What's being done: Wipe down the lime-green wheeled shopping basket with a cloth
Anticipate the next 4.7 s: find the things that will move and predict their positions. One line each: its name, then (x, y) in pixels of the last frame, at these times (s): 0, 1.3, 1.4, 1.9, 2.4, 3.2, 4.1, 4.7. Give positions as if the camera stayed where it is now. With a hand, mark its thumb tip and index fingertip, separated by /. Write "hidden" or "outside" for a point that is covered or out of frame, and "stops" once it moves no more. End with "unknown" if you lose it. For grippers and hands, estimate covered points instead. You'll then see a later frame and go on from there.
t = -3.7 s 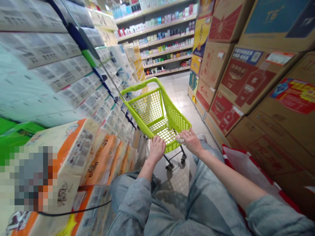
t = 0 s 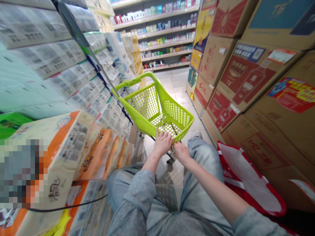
small grey patterned cloth: (173, 148) (183, 133) (184, 131) (182, 134) (181, 137) (185, 134) (180, 136) (185, 133)
left hand: (173, 140)/(170, 140) (176, 142)/(175, 142) (178, 142)/(176, 141) (175, 141)/(172, 139) (168, 136)/(165, 136) (173, 135)/(170, 135) (176, 133)/(172, 133) (165, 132)/(166, 127)
right hand: (174, 149)/(173, 148) (182, 132)/(183, 133) (184, 129)/(184, 131) (180, 135)/(181, 138) (180, 135)/(182, 139) (185, 131)/(186, 136) (179, 139)/(179, 133) (184, 135)/(182, 132)

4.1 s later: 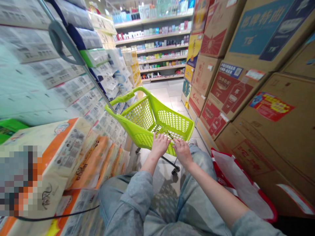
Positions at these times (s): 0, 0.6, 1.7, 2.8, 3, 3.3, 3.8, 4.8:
lime-green wheeled shopping basket: (153, 124) (149, 126) (144, 129) (143, 129) (143, 129) (143, 129) (143, 128) (148, 128)
small grey patterned cloth: (174, 143) (179, 140) (174, 139) (156, 136) (167, 137) (177, 136) (159, 133) (172, 129)
left hand: (170, 140)/(167, 140) (160, 139)/(161, 134) (157, 141)/(158, 136) (139, 136)/(140, 136) (140, 136)/(140, 136) (140, 135)/(140, 135) (141, 134)/(141, 134) (143, 135)/(138, 136)
right hand: (174, 146)/(173, 140) (178, 142)/(177, 139) (175, 140)/(172, 135) (157, 138)/(156, 134) (167, 138)/(166, 134) (177, 136)/(176, 133) (159, 135)/(158, 132) (171, 132)/(170, 130)

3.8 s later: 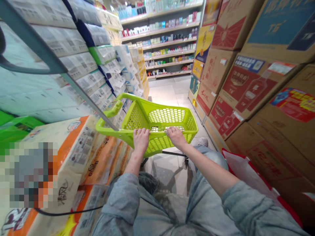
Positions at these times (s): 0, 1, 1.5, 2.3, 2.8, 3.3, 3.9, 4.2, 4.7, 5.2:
lime-green wheeled shopping basket: (152, 126) (157, 126) stops
small grey patterned cloth: (167, 132) (181, 128) (159, 131) (189, 130) (167, 137) (191, 132) (186, 133) (164, 136) (155, 138) (175, 138)
right hand: (167, 133)/(167, 130) (180, 130)/(179, 128) (159, 133)/(158, 130) (189, 130)/(190, 125) (169, 139)/(168, 134) (192, 133)/(188, 129) (186, 133)/(185, 130) (163, 138)/(162, 134) (154, 144)/(150, 139) (178, 138)/(177, 134)

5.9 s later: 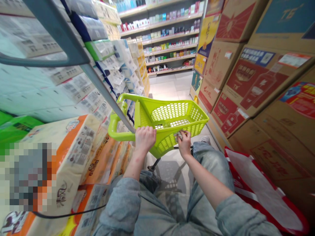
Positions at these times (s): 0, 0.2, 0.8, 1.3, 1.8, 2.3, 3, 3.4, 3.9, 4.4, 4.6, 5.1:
small grey patterned cloth: (179, 136) (180, 135) (181, 137) (183, 138) (187, 136) (186, 136) (184, 139) (181, 142) (185, 137) (176, 144) (176, 143) (173, 142)
right hand: (179, 136)/(178, 131) (180, 136)/(178, 133) (181, 135)/(180, 133) (184, 136)/(182, 133) (189, 135)/(188, 134) (188, 136)/(187, 134) (184, 137)/(183, 135) (182, 141)/(181, 139) (185, 136)/(185, 133) (176, 140)/(177, 141) (176, 139)/(178, 140) (173, 139)/(174, 138)

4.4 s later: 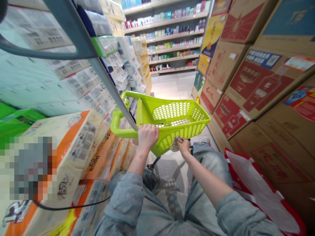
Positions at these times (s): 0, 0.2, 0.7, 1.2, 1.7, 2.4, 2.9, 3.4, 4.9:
small grey patterned cloth: (176, 144) (177, 142) (174, 141) (174, 139) (174, 140) (170, 128) (169, 128) (173, 128) (162, 129)
left hand: (158, 128)/(154, 131) (158, 128)/(154, 131) (158, 128)/(155, 131) (157, 128)/(154, 131) (158, 128)/(154, 132) (157, 127)/(154, 131) (153, 131)/(156, 126) (136, 127)/(134, 129) (149, 127)/(146, 127)
right hand: (176, 140)/(178, 140) (177, 139)/(178, 139) (174, 138)/(174, 137) (173, 140)/(171, 139) (174, 141)/(171, 138) (169, 128)/(166, 123) (171, 130)/(167, 127) (173, 129)/(170, 126) (160, 129)/(160, 128)

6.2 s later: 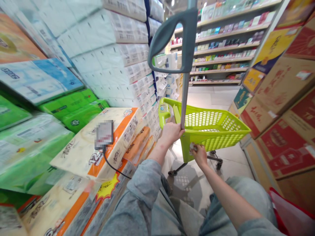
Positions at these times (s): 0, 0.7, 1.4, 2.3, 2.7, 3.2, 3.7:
small grey patterned cloth: (193, 149) (207, 130) (196, 129) (187, 124) (188, 108) (188, 109) (195, 79)
left hand: (184, 131)/(179, 129) (186, 129)/(181, 131) (178, 124)/(179, 125) stops
right hand: (193, 149)/(193, 147) (208, 131)/(204, 128) (198, 133)/(194, 128) (182, 129)/(186, 120) (184, 111)/(185, 107) (183, 110)/(187, 107) (189, 73)/(186, 81)

